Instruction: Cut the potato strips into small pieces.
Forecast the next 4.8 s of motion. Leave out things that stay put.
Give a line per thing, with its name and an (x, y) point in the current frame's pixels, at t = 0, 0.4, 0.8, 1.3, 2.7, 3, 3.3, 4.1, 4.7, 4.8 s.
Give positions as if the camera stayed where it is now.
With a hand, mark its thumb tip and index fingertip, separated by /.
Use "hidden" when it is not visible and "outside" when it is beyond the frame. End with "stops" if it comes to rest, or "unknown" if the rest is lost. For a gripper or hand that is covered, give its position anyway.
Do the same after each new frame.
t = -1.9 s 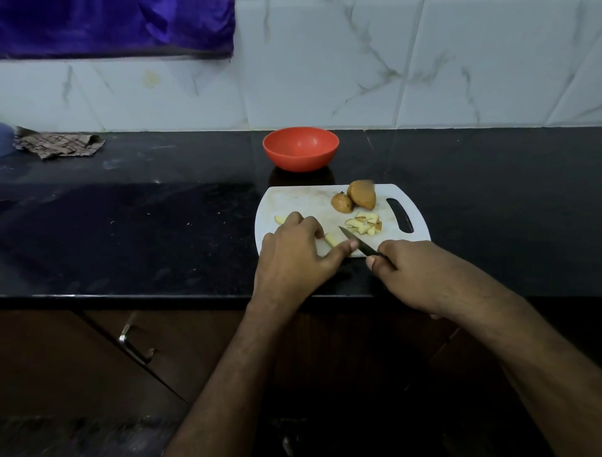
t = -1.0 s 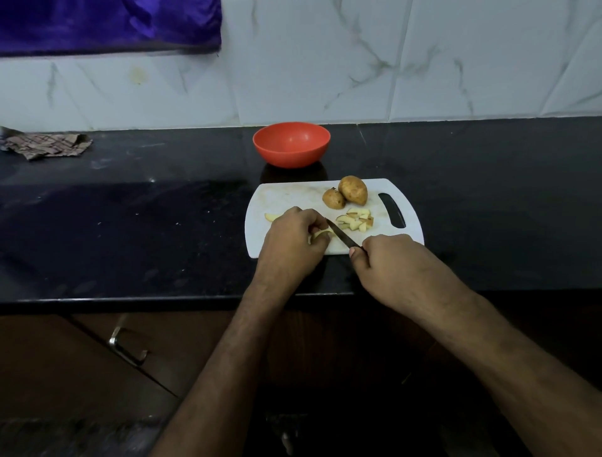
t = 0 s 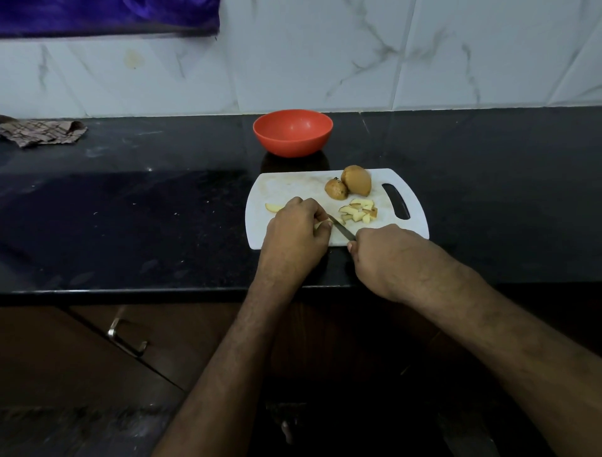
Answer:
small black-handled knife: (350, 236) (353, 232) (342, 234) (341, 237) (341, 239) (330, 241) (328, 239) (344, 238) (371, 232) (372, 231)
potato strip: (321, 224) (321, 225) (318, 226) (316, 225) (310, 228) (307, 230) (307, 229) (309, 229) hidden hidden
left hand: (329, 217)/(326, 215) (329, 222)/(321, 211) (318, 226)/(318, 219) (315, 226)/(317, 221) (306, 230)/(305, 218) (306, 228)/(307, 224) (304, 229)/(308, 225) (318, 231)/(317, 216) (340, 215)/(352, 208) (340, 213)/(352, 207)
right hand: (349, 244)/(360, 248) (352, 235)/(369, 253) (338, 238)/(355, 252) (338, 241)/(353, 252) (339, 243)/(360, 258) (328, 246)/(345, 262) (328, 246)/(342, 254) (343, 244)/(362, 260) (371, 239)/(386, 246) (373, 237)/(389, 246)

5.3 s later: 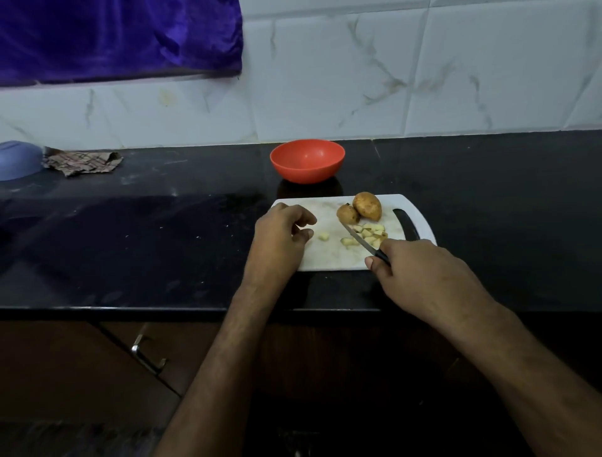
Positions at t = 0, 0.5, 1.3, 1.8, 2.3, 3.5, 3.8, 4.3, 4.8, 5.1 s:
small black-handled knife: (367, 247) (350, 245) (337, 257) (333, 256) (326, 257) (329, 254) (318, 259) (311, 256) (327, 264) (348, 252)
potato strip: hidden hidden (312, 244) (309, 242) (308, 243) (300, 246) (296, 246) (296, 245) (300, 243) (320, 243)
left hand: (310, 230)/(314, 219) (301, 248)/(295, 235) (301, 238)/(306, 240) (304, 238)/(305, 234) (302, 237)/(304, 235) (295, 246)/(297, 233) (293, 245)/(298, 244) (294, 241)/(294, 244) (294, 239)/(299, 235) (314, 238)/(315, 230)
right hand: (364, 254)/(381, 265) (347, 251)/(366, 263) (334, 266)/(352, 277) (329, 261)/(346, 273) (324, 262)/(340, 269) (326, 262)/(344, 276) (314, 267)/(332, 280) (309, 263)/(324, 272) (326, 274)/(346, 284) (346, 260)/(366, 273)

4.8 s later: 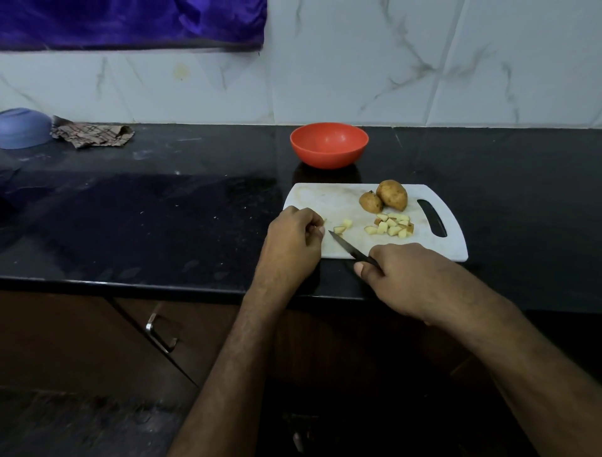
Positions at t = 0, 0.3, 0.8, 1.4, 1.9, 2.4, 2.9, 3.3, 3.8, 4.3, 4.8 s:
small black-handled knife: (354, 252) (376, 240) (398, 236) (369, 235) (361, 238) (362, 240) (358, 240) (358, 242) (352, 237) (363, 254) (357, 248)
potato strip: (323, 229) (343, 230) hidden hidden hidden hidden hidden hidden hidden hidden hidden
potato strip: (318, 218) (318, 218) (318, 218) (322, 217) (341, 233) (342, 233) (340, 233) (340, 233) (340, 232) (341, 231) (337, 234)
left hand: (317, 224)/(322, 221) (338, 225)/(338, 216) (362, 221)/(364, 206) (319, 218)/(315, 213) (337, 227)/(338, 221) (337, 228)/(338, 224) (338, 229)/(337, 224) (337, 229)/(335, 226) (336, 229)/(335, 227) (338, 227)/(335, 225) (334, 233)/(334, 228)
right hand: (352, 261)/(371, 273) (374, 248)/(393, 263) (394, 243)/(412, 256) (365, 241)/(382, 257) (359, 239)/(372, 251) (363, 243)/(370, 251) (359, 243)/(365, 250) (359, 244)/(367, 251) (357, 242)/(358, 241) (367, 261)/(372, 268) (355, 248)/(361, 257)

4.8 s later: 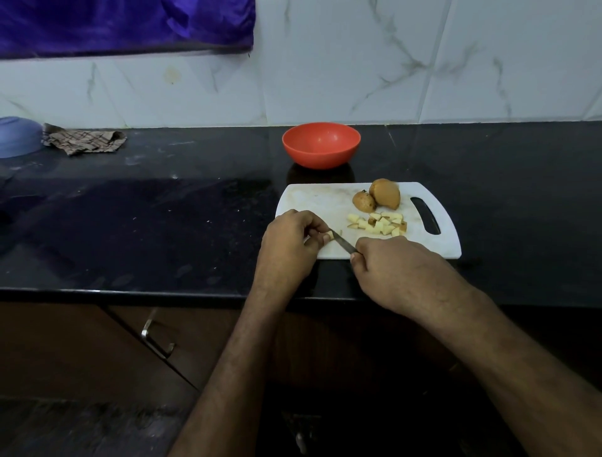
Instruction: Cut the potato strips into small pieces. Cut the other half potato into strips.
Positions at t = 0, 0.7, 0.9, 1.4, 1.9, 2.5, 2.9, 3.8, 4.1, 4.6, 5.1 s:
small black-handled knife: (350, 248) (348, 244) (344, 245) (340, 246) (337, 242) (373, 237) (407, 228) (428, 198) (399, 204) (354, 196) (343, 173)
potato strip: (328, 236) (327, 236) (325, 235) (324, 234) (323, 235) (343, 233) hidden hidden hidden hidden hidden
pile of diced potato pieces: (380, 224) (380, 224) (380, 224) (380, 224) (380, 224) (380, 224) (380, 224) (376, 226) (374, 225) (348, 216) (332, 209)
left hand: (327, 233)/(327, 229) (317, 233)/(323, 223) (320, 232)/(323, 227) (319, 230)/(319, 231) (320, 230)/(320, 233) (338, 225)/(338, 226) (347, 216)/(356, 219) (393, 237)/(374, 204) (376, 237)/(368, 207) (338, 224)/(347, 207) (319, 210)/(321, 196)
right hand: (348, 249)/(355, 257) (348, 246)/(356, 254) (343, 249)/(352, 254) (348, 259)/(353, 250) (346, 253)/(346, 243) (374, 242)/(385, 256) (408, 233)/(417, 248) (428, 224)/(429, 218) (390, 234)/(391, 213) (352, 227)/(353, 213) (339, 203)/(337, 186)

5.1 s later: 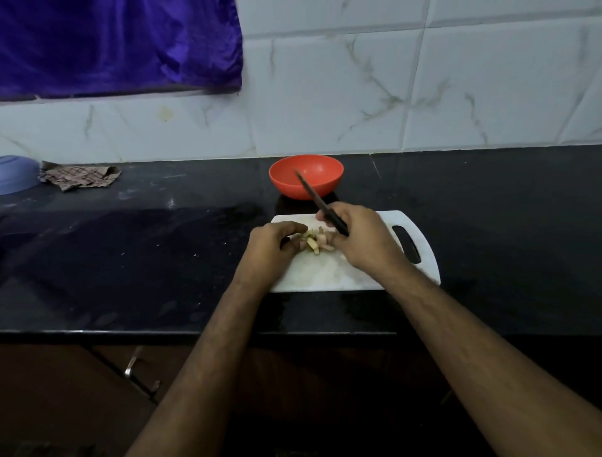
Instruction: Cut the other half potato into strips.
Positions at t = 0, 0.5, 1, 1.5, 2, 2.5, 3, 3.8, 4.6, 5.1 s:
small black-handled knife: (324, 206) (346, 231) (308, 212) (334, 211) (354, 223) (342, 231) (333, 233) (342, 239) (342, 261) (343, 261)
pile of diced potato pieces: (314, 241) (316, 241) (298, 235) (306, 237) stops
half potato with skin: (346, 232) (346, 232) (344, 231) (342, 231) (345, 260) (333, 266) (332, 266) (324, 262) stops
left hand: (302, 242)/(305, 228) (333, 259)/(309, 214) (306, 249)/(297, 214) (320, 248)/(307, 214) (325, 248)/(315, 221) (353, 275)/(335, 240) (350, 279)/(323, 252) (335, 268)/(325, 245) (333, 266)/(323, 253) (341, 267)/(322, 251)
right hand: (321, 235)/(318, 219) (345, 254)/(347, 240) (313, 237)/(309, 223) (332, 230)/(341, 217) (352, 243)/(350, 238) (339, 249)/(340, 249) (340, 246)/(344, 251) (337, 252)/(344, 252) (347, 268)/(355, 281) (346, 265)/(358, 277)

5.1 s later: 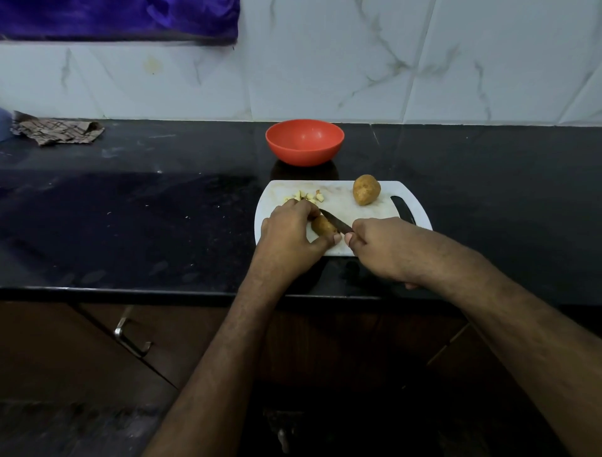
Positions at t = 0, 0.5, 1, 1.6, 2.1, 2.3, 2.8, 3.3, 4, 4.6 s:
small black-handled knife: (342, 226) (348, 227) (343, 226) (345, 225) (335, 220) (338, 224) (357, 245) (354, 242) (338, 224) (332, 226)
left hand: (339, 233)/(320, 217) (337, 235)/(321, 221) (334, 232)/(320, 223) (334, 230)/(326, 213) (333, 231)/(324, 215) (332, 230)/(323, 212) (333, 228)/(321, 211) (332, 231)/(325, 211) (327, 234)/(317, 221) (327, 231)/(317, 226)
right hand: (346, 230)/(357, 243) (351, 231)/(362, 246) (348, 227)/(362, 244) (349, 226)/(364, 247) (338, 227)/(349, 237) (340, 234)/(352, 243) (360, 252)/(378, 266) (356, 248)/(372, 261) (339, 229)/(353, 247) (337, 236)/(346, 239)

